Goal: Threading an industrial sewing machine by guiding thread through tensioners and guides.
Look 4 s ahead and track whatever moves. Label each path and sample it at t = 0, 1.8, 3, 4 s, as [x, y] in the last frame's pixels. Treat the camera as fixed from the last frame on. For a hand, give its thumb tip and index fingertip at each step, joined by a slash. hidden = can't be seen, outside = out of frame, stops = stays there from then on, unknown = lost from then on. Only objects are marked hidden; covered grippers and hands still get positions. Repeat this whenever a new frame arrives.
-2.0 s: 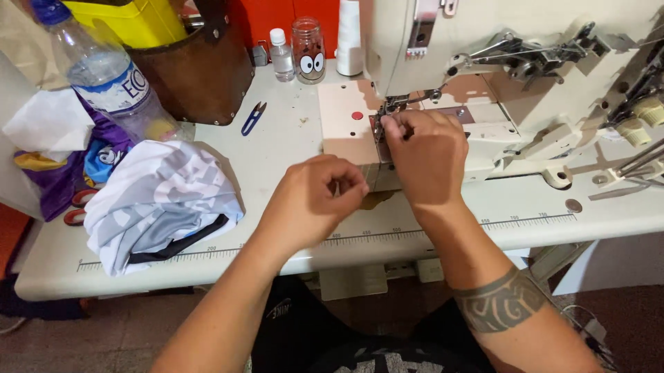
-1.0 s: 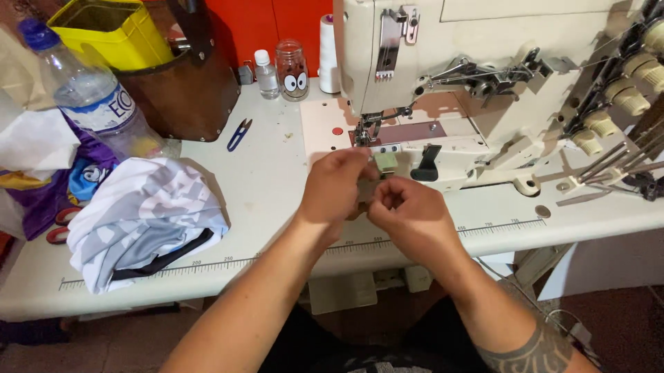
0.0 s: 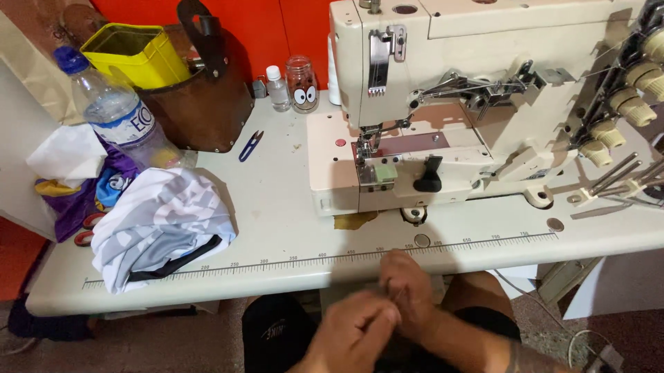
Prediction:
left hand: [391, 311]/[396, 323] [323, 333]/[329, 324] [352, 209]/[343, 237] [383, 339]/[354, 358]
right hand: [399, 289]/[397, 300] [362, 310]/[380, 328] unknown

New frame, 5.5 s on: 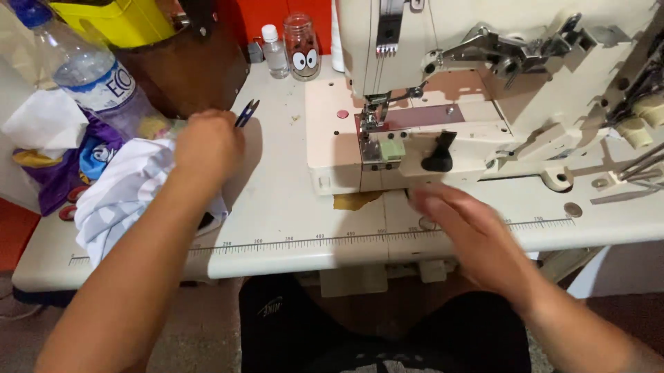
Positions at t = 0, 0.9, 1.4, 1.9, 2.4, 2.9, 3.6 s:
blue thread snips: [247, 113] [242, 110] [345, 215] [358, 215] [355, 230] [477, 252] [471, 274]
white sewing thread: [386, 212] [385, 210] [379, 210] [376, 203] hidden hidden hidden
left hand: [236, 133]/[227, 131] [239, 123]/[239, 127] [361, 221]/[369, 212] [376, 225]/[381, 222] [384, 273]/[394, 225] [501, 265]/[508, 262] [458, 287]/[477, 271]
right hand: [434, 203]/[414, 206] [391, 236]/[379, 237] [382, 237]/[369, 239] [381, 233]/[369, 238] [404, 244]/[393, 253] [522, 287]/[458, 257] [494, 335]/[483, 325]

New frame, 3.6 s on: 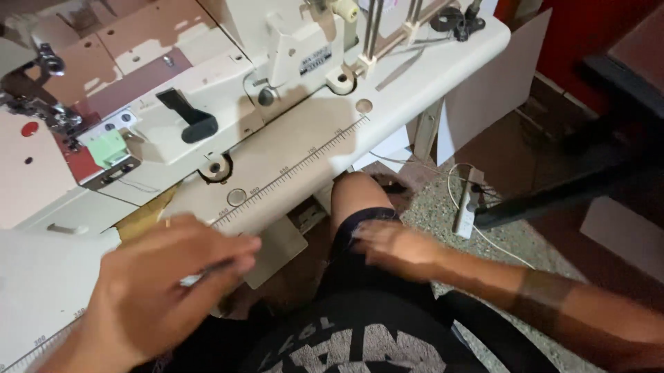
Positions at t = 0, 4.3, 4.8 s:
right hand: [372, 249]/[362, 245] outside outside

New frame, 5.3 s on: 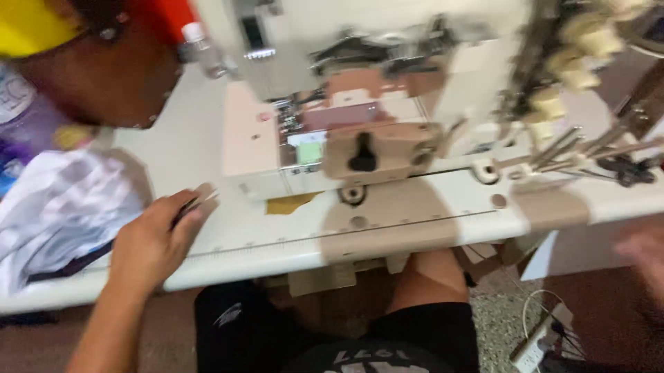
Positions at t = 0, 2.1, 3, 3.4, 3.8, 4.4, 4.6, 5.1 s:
blue thread snips: [191, 206] [162, 227] stops
metal tweezers: [539, 186] [522, 214] [401, 275] [391, 290] [308, 320] [287, 278] [253, 229] [249, 226]
black sewing thread: hidden hidden [266, 118] [244, 148] [301, 122] [370, 91] [366, 66] [346, 60]
left hand: [199, 218]/[193, 197] [296, 309]/[293, 311] [261, 126]/[271, 129] [230, 189]/[228, 197] [249, 249]/[249, 257] [274, 295]/[291, 254] [262, 228]/[259, 217] [264, 214]/[269, 210]
right hand: [597, 277]/[581, 264] [527, 223]/[535, 212] [411, 284]/[412, 271] [401, 296]/[399, 284] [322, 316]/[303, 295] [297, 294]/[291, 265] [312, 263]/[314, 254] [318, 208]/[317, 197]

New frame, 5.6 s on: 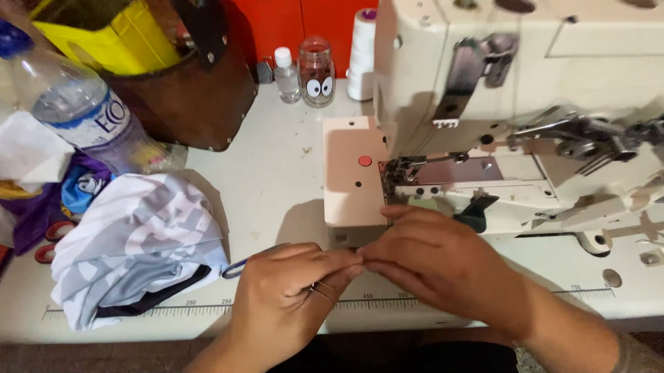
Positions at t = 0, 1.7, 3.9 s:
metal tweezers: [322, 290] hidden [375, 183]
left hand: [358, 269]/[362, 266] [285, 286]/[301, 265] [349, 174]/[360, 173]
right hand: [369, 271]/[362, 253] [413, 214]/[415, 220] [527, 213]/[547, 215]

